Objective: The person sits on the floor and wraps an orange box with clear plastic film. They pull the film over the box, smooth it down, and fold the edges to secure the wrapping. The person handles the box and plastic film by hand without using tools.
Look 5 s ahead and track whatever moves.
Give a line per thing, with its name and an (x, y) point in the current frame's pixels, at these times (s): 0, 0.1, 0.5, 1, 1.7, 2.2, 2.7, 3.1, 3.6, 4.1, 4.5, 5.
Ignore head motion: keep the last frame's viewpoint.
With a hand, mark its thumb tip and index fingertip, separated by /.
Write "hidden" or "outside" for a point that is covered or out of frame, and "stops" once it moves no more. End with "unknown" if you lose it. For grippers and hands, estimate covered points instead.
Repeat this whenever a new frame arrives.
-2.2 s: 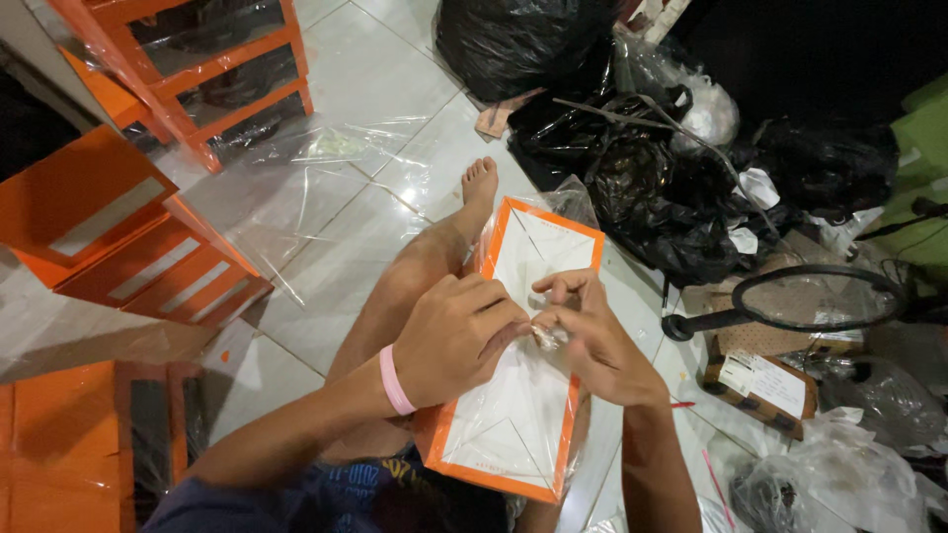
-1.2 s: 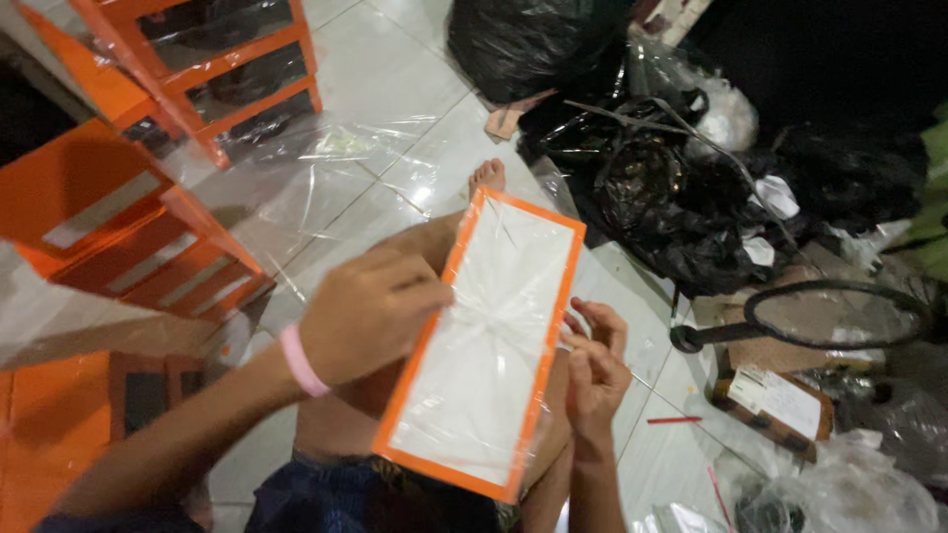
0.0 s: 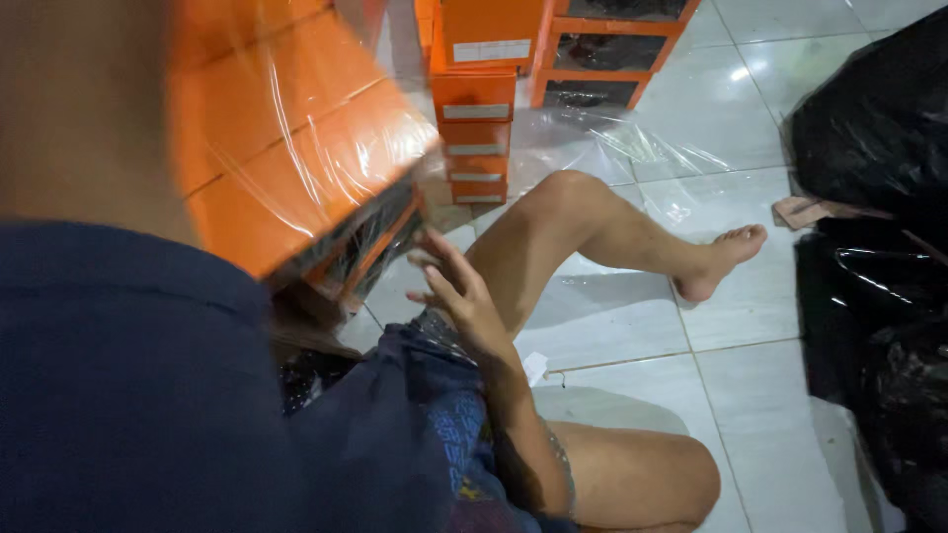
plastic-wrapped bundle of orange boxes: (198, 116) (153, 92) (337, 191) stops
clear plastic film bag: (607, 170) (607, 170) (607, 170) (590, 202) (607, 250) (621, 399) (600, 419) (602, 422) (620, 374) (623, 375) (620, 391) (652, 387)
right hand: (432, 278)/(435, 238) (479, 305)/(470, 280) (677, 446)/(672, 434) (641, 427)/(641, 419) (664, 389)/(673, 366) outside outside outside (627, 342)/(634, 333) (657, 347)/(663, 335) (676, 388)/(673, 365) (707, 335)/(705, 312)

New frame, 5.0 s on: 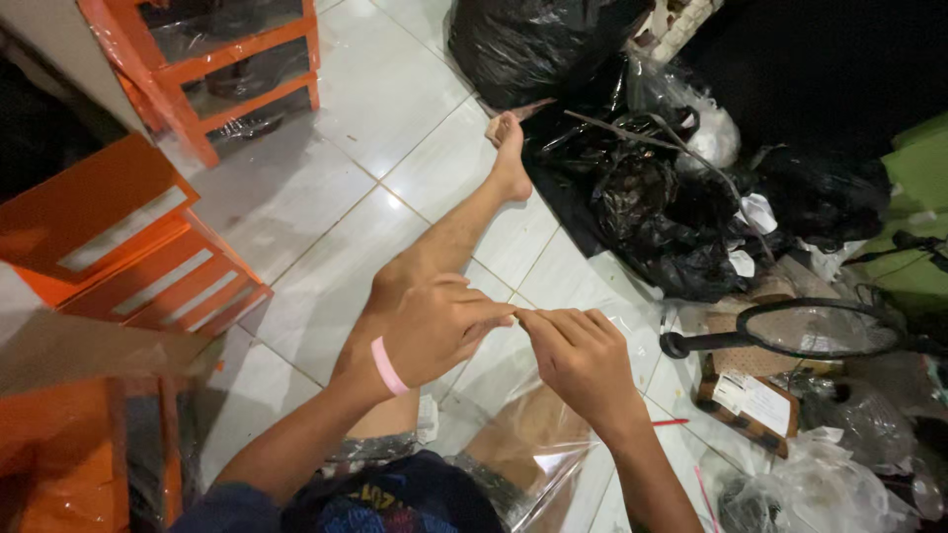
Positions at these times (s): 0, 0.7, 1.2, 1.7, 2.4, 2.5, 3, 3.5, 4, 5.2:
clear plastic film bag: (533, 407) (530, 415) (521, 411) (517, 424) (524, 384) (531, 384) (540, 383) (541, 433) (464, 406) hidden
stack of orange boxes with open top lid: (126, 244) (126, 244) (126, 244) (126, 244) (126, 244) (126, 244) (126, 244) (126, 244) (126, 244) (131, 176)
left hand: (500, 331)/(507, 316) (494, 338)/(493, 339) (467, 338)/(484, 331) (462, 340)/(479, 334) (496, 344)/(508, 336) (492, 344)/(504, 337) (507, 394)/(483, 376) (530, 419)/(503, 387) (461, 398)/(435, 385) (441, 366)/(440, 360)
right hand: (533, 325)/(522, 313) (526, 337)/(518, 333) (535, 344)/(518, 328) (525, 357)/(512, 339) (533, 360)/(523, 344) (527, 352)/(528, 348) (535, 392)/(513, 365) (558, 421)/(556, 420) (477, 326)/(469, 316) (240, 304)/(275, 231)

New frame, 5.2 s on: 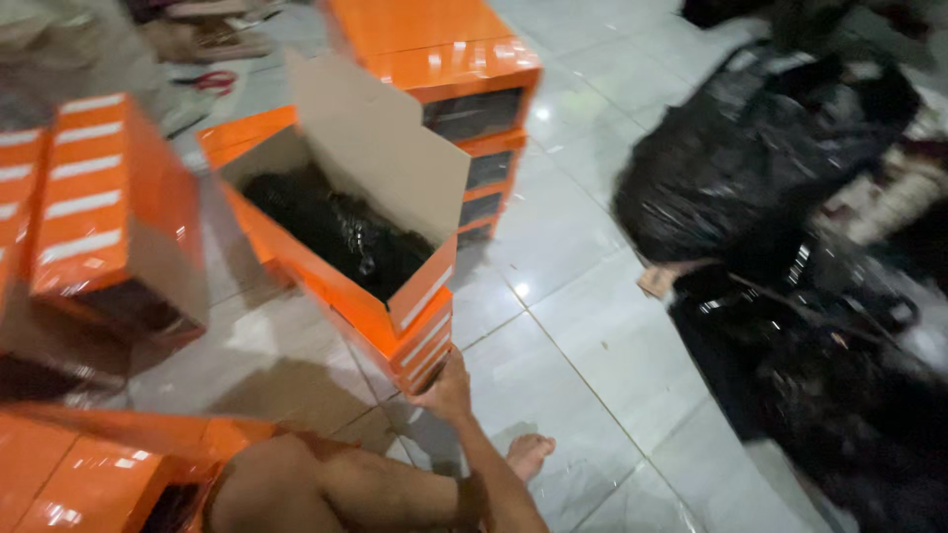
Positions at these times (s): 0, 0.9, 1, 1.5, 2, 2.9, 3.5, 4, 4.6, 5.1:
stack of orange boxes with open top lid: (370, 281) (634, 381) (651, 381) (776, 445) stops
left hand: (558, 519)/(558, 511) outside outside outside (525, 503)/(520, 489) outside outside outside (697, 528)/(722, 524) outside
right hand: (402, 393)/(445, 337) (618, 493)/(629, 451) (628, 500)/(641, 464) outside outside outside outside outside outside outside

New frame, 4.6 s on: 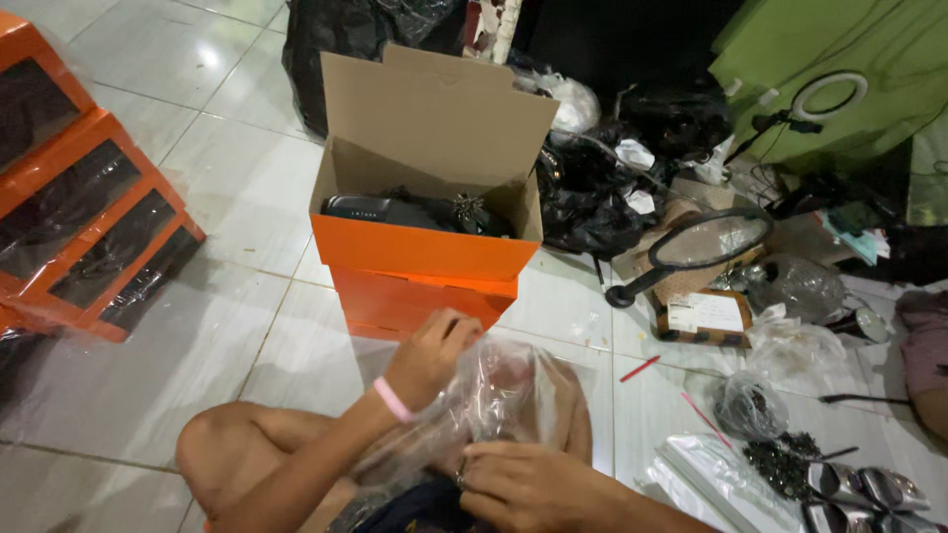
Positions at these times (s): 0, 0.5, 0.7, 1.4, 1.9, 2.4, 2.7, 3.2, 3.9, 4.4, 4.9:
clear plastic film bag: (474, 407) (480, 412) (470, 418) (460, 357) (429, 382) (425, 424) (449, 382) (461, 365) (415, 375) (432, 424) (422, 340)
left hand: (463, 340)/(472, 325) (458, 439)/(466, 372) (438, 441)/(446, 419) (352, 411)/(391, 367) (386, 344)/(392, 330) (401, 358)/(417, 324) (419, 449)/(404, 415) (366, 380)/(373, 351) (421, 464)/(435, 388) (310, 328)/(324, 296) (354, 276)/(308, 214)
right hand: (493, 503)/(470, 489) (495, 448)/(467, 423) (498, 442)/(485, 403) (565, 365)/(557, 340) (493, 412)/(484, 397) (492, 502)/(481, 492) (499, 421)/(507, 403) (513, 417)/(483, 358) (507, 418)/(456, 407) (537, 350)/(524, 316) (516, 268)/(537, 227)

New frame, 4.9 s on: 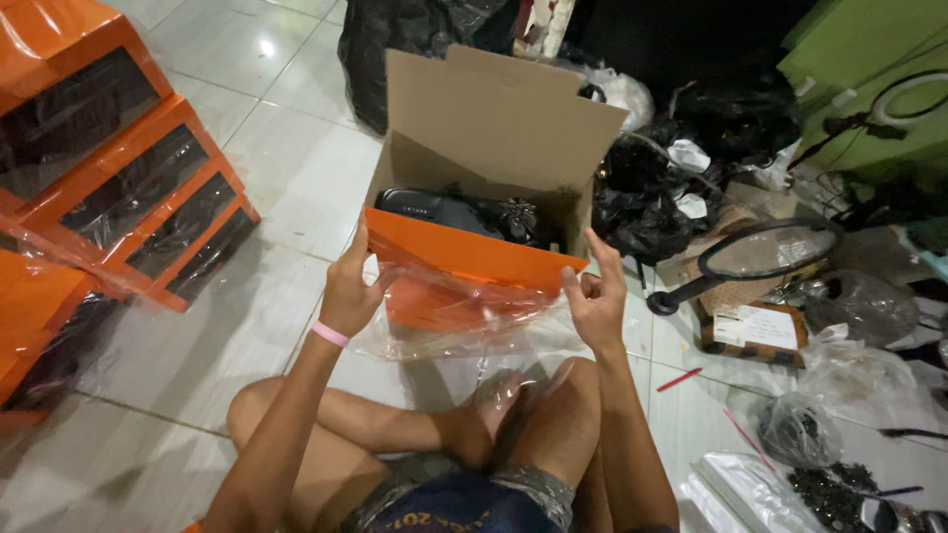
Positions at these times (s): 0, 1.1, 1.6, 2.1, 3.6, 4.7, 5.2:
left hand: (403, 267)/(364, 204) (402, 271)/(375, 222) (402, 270)/(367, 204) (416, 228)/(406, 213) (424, 163)/(416, 103) (391, 323)/(391, 293) (403, 311)/(390, 312)
right hand: (564, 270)/(589, 229) (548, 300)/(585, 263) (556, 304)/(605, 257) (558, 265)/(564, 245) (545, 253)/(547, 248) (507, 367)/(534, 332) (511, 341)/(523, 326)

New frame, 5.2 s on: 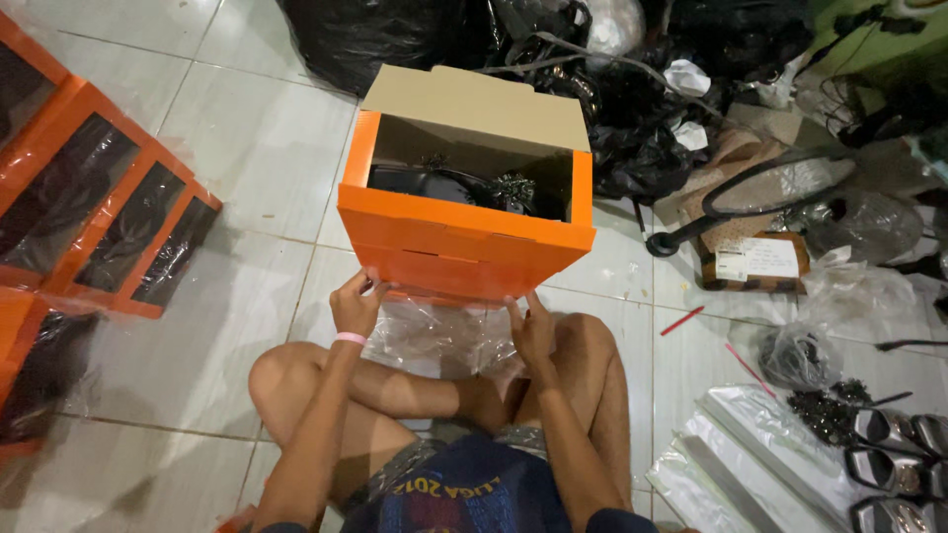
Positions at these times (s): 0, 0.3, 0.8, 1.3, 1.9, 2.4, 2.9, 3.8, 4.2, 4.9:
left hand: (390, 281)/(376, 284) (394, 279)/(377, 272) (380, 262)/(365, 233) (349, 230)/(316, 200) (430, 227)/(428, 194) (453, 231)/(470, 211) (384, 154)/(379, 100) (428, 123)/(412, 73) (449, 231)/(471, 203) (452, 223)/(469, 204)
right hand: (507, 298)/(519, 281) (505, 295)/(516, 276) (520, 282)/(537, 255) (573, 265)/(596, 237) (546, 229)/(561, 213) (544, 225)/(558, 211) stops

